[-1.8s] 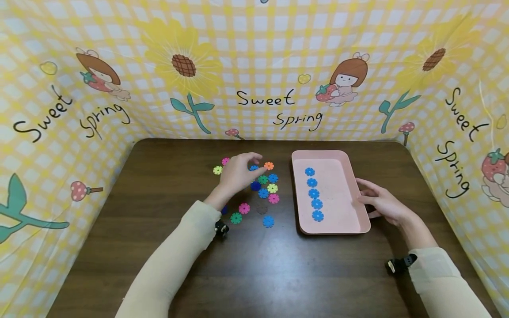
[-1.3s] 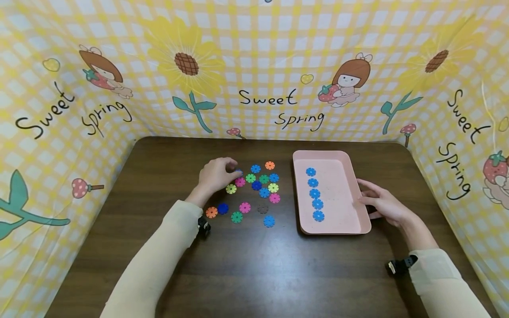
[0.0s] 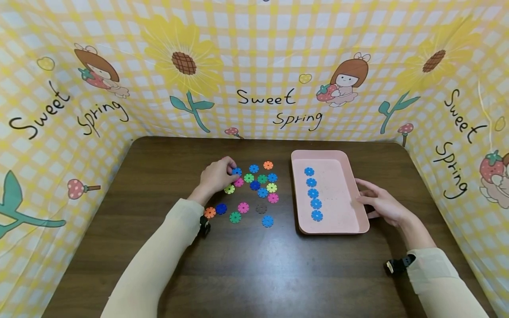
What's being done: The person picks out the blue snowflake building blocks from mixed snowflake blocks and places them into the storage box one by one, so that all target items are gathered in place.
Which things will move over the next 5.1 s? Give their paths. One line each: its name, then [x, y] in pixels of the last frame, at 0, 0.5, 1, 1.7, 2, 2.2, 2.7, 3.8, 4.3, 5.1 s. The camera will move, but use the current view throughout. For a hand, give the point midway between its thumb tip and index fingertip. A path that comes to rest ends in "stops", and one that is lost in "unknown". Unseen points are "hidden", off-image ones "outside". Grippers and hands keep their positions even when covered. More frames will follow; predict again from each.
blue snowflake block: [236, 172] [239, 170] [267, 169] [318, 191] [330, 208] [331, 210] [333, 214] stops
left hand: [230, 172] [235, 169] [261, 169] [311, 193] [321, 206] [322, 209] [324, 210] [273, 212] [263, 219] [263, 219]

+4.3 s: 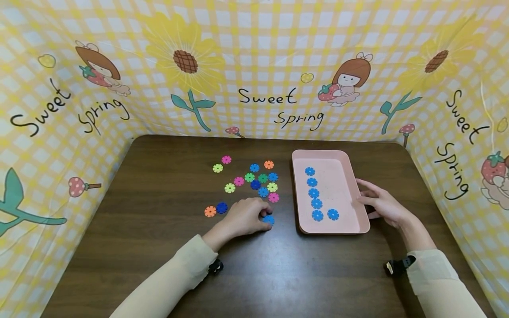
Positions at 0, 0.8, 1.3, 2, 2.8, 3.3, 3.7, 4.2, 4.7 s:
blue snowflake block: [269, 220] [271, 220] [277, 216] [311, 201] [332, 199] [331, 203] stops
left hand: [264, 218] [263, 219] [270, 214] [303, 200] [325, 198] [324, 199] [321, 194] [298, 188] [260, 186]

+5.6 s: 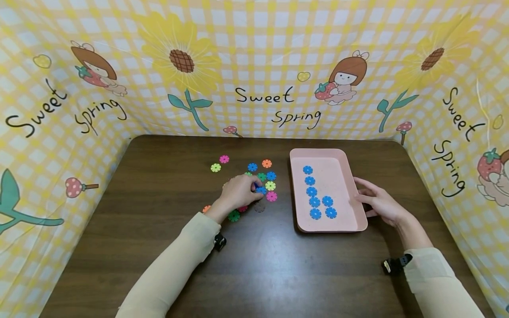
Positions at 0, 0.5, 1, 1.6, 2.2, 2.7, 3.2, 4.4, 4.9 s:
blue snowflake block: [261, 191] [261, 191] [263, 186] [286, 183] [322, 185] [325, 188] stops
left hand: [255, 191] [255, 191] [258, 187] [280, 183] [315, 186] [319, 186] [320, 185] [265, 154] [248, 162]

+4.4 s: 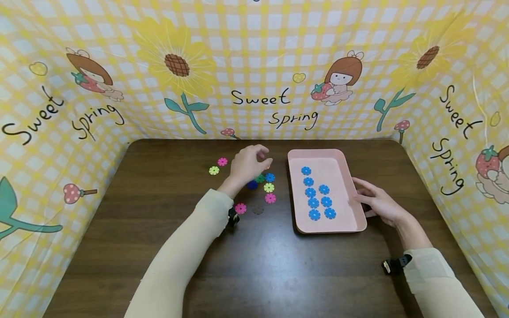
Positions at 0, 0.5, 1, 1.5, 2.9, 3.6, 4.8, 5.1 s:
blue snowflake block: [250, 169] [250, 169] [250, 168] [249, 169] [292, 165] [319, 176] [322, 181] [322, 181]
left hand: [262, 155] [246, 164] [245, 168] [243, 169] [285, 165] [312, 175] [304, 173] [282, 169]

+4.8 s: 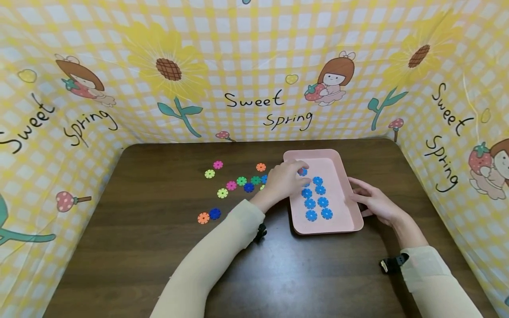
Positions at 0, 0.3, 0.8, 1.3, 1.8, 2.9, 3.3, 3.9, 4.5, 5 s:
blue snowflake block: [265, 179] [265, 179] [265, 179] [269, 181] [270, 181] [278, 171] [294, 167] [312, 167] [315, 170] [316, 172]
left hand: [300, 174] [278, 170] [259, 177] [259, 182] [262, 182] [271, 172] [286, 167] [305, 168] [306, 167] unknown

